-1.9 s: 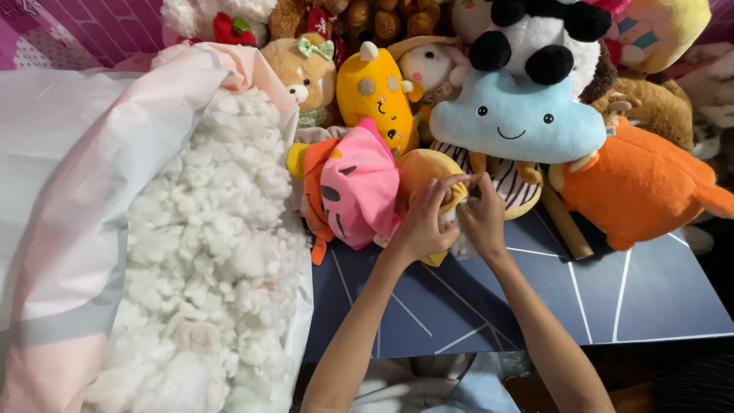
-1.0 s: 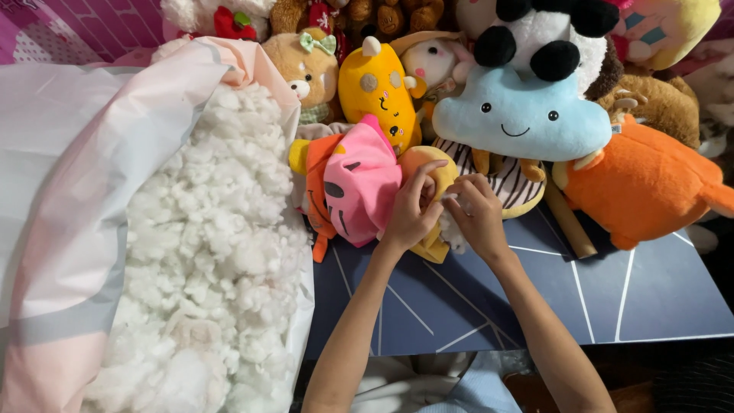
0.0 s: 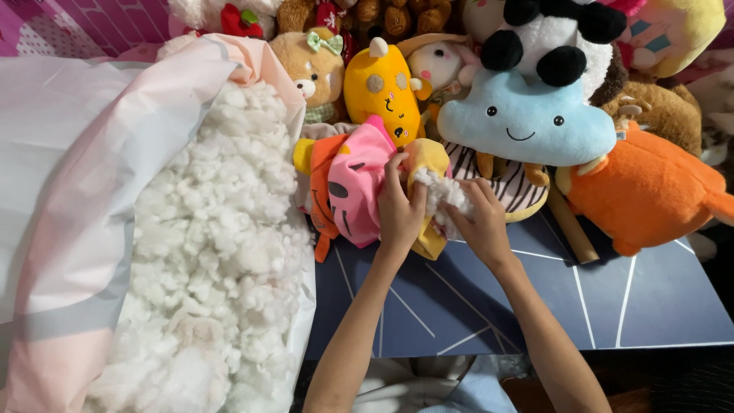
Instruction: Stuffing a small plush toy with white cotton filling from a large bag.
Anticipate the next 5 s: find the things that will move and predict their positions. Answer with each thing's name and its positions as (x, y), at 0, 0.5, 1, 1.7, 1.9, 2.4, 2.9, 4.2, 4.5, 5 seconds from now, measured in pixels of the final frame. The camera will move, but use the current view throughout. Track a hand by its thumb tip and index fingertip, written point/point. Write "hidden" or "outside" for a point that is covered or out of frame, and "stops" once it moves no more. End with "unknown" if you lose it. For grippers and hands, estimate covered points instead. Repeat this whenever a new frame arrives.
clump of white cotton filling: (444, 198) (447, 201) (460, 213) (468, 218) (468, 215) (447, 215) (459, 222) stops
left hand: (420, 178)/(408, 154) (432, 187)/(425, 175) (443, 199)/(444, 192) (456, 213)/(459, 207) (463, 207)/(451, 202) (427, 196)/(417, 195) (448, 207)/(441, 204) (445, 195)/(436, 194) (459, 209)/(453, 206) (447, 207)/(443, 186)
right hand: (448, 200)/(454, 185) (451, 199)/(445, 193) (458, 200)/(463, 181) (483, 206)/(480, 189) (474, 199)/(475, 189) (451, 198)/(444, 195) (460, 199)/(464, 185) (469, 198)/(451, 189) (468, 198)/(473, 190) (467, 192)/(468, 190)

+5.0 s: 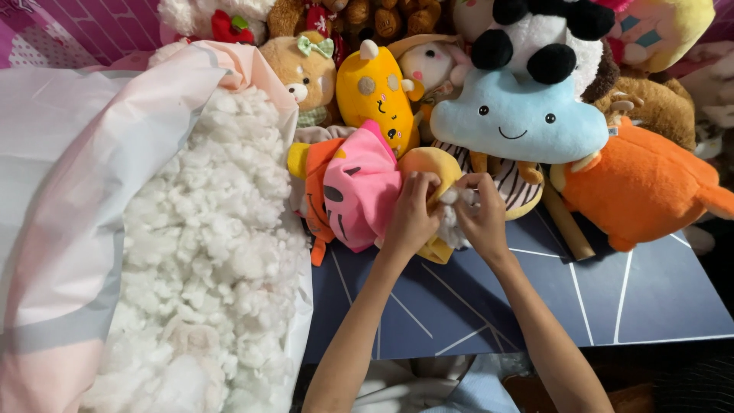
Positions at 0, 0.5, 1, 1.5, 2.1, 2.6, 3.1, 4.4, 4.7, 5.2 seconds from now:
clump of white cotton filling: (453, 218) (452, 218) (459, 226) (441, 205) (449, 207) (462, 229) (441, 211) (453, 222) (448, 223) (461, 232)
left hand: (441, 206)/(436, 186) (436, 200)/(436, 187) (453, 214)/(453, 188) (422, 194)/(416, 162) (428, 197)/(425, 176) (459, 217)/(457, 194) (419, 198)/(417, 179) (440, 208)/(440, 196) (433, 207)/(430, 196) (450, 213)/(447, 202)
right hand: (460, 192)/(461, 190) (447, 190)/(454, 191) (460, 189)/(471, 192) (451, 197)/(447, 176) (442, 199)/(454, 181) (458, 197)/(471, 195) (450, 202)/(441, 181) (460, 191)/(459, 182) (446, 191)/(450, 181) (466, 192)/(467, 186)

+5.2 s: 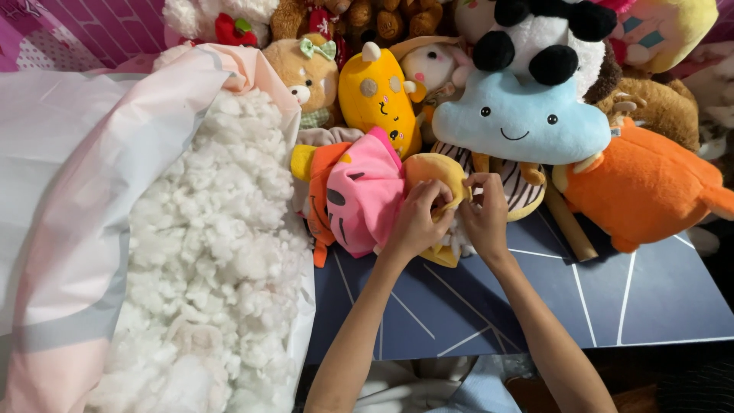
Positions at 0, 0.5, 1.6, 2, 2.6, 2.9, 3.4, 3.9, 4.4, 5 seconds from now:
clump of white cotton filling: (462, 232) (448, 218) (444, 217) (448, 202) (440, 204) (443, 203) (432, 213) (429, 215) (446, 211) (432, 208)
left hand: (452, 213)/(448, 202) (426, 196)/(420, 187) (431, 199)/(423, 190) (426, 193)/(423, 183) (428, 191)/(428, 186) (433, 190)/(432, 186) (428, 194)/(416, 185) (418, 195)/(414, 189) (437, 215)/(437, 187) (421, 194)/(416, 187)
right hand: (468, 192)/(469, 186) (474, 194)/(467, 187) (443, 240)/(436, 221) (455, 214)/(471, 176) (450, 204)/(440, 192) (454, 194)/(449, 187) (436, 207)/(435, 198) (434, 198)/(436, 158) (455, 188)/(446, 170) (440, 188)/(443, 192)

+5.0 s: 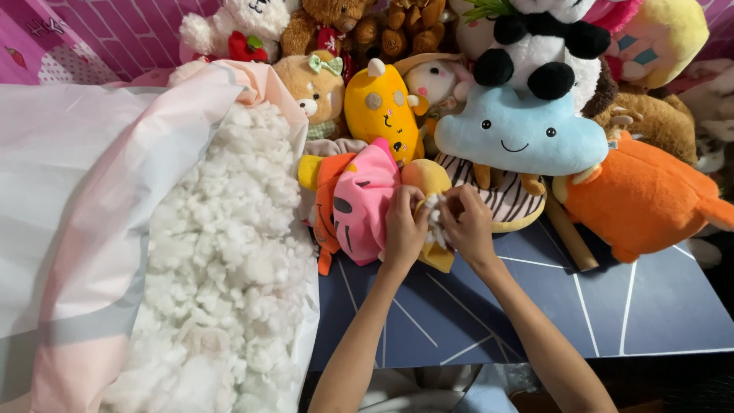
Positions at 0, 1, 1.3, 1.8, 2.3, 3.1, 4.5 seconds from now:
clump of white cotton filling: (436, 218) (455, 208) (449, 213) (459, 214) (432, 210) (453, 216) (432, 210)
left hand: (425, 204)/(420, 197) (450, 220)/(442, 201) (439, 212)/(437, 195) (445, 221)/(447, 208) (417, 206)/(410, 194) (441, 211)/(434, 203) (420, 198)/(405, 199)
right hand: (444, 199)/(447, 202) (460, 204)/(458, 183) (458, 202)/(457, 189) (461, 199)/(464, 199) (436, 200)/(437, 201) (457, 199)/(461, 199) (447, 201)/(450, 191)

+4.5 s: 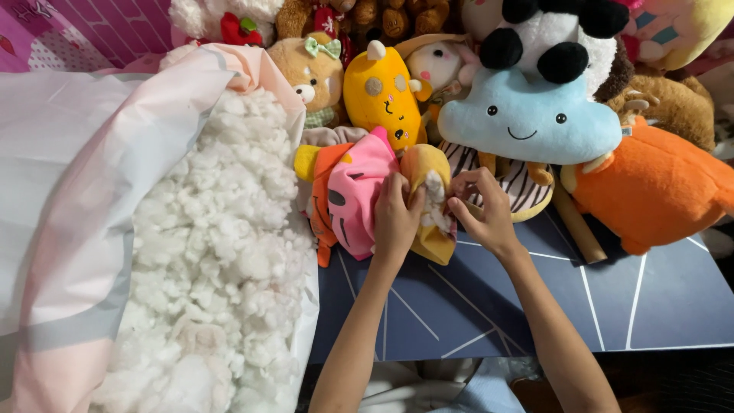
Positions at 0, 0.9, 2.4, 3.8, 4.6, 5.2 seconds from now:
clump of white cotton filling: (435, 202) (442, 192) (443, 190) (449, 185) (443, 179) (454, 192)
left hand: (422, 189)/(407, 191) (424, 185)/(412, 184) (427, 188)/(418, 187) (440, 197)/(428, 189) (430, 192)/(417, 171) (434, 200)/(432, 193)
right hand: (450, 193)/(454, 182) (469, 199)/(461, 184) (448, 199)/(441, 190) (457, 185)/(461, 186) (443, 191)/(444, 183) (441, 192)/(453, 149)

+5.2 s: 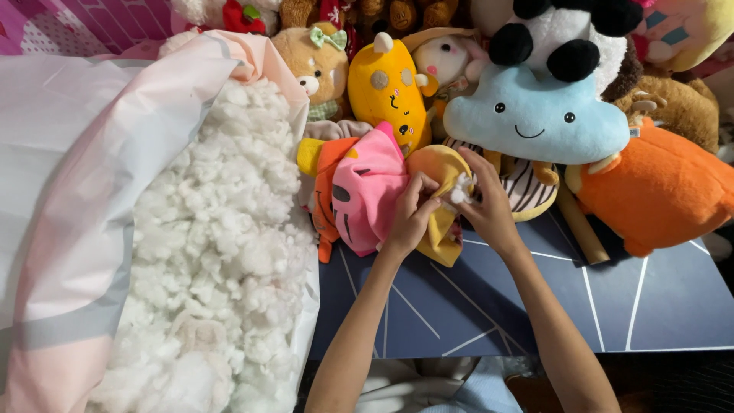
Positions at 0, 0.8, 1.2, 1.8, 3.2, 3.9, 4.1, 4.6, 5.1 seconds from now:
left hand: (439, 198)/(436, 190) (444, 201)/(445, 193) (439, 197)/(439, 189) (455, 213)/(454, 199) (446, 206)/(441, 186) (445, 202)/(427, 190) (445, 208)/(435, 188) (437, 199)/(423, 189) (458, 202)/(449, 199)
right hand: (447, 189)/(461, 146) (452, 187)/(457, 165) (454, 182)/(453, 160) (472, 182)/(476, 180) (458, 191)/(456, 158) (453, 190)/(449, 164) (455, 186)/(454, 162) (455, 186)/(437, 175) (461, 185)/(463, 152)

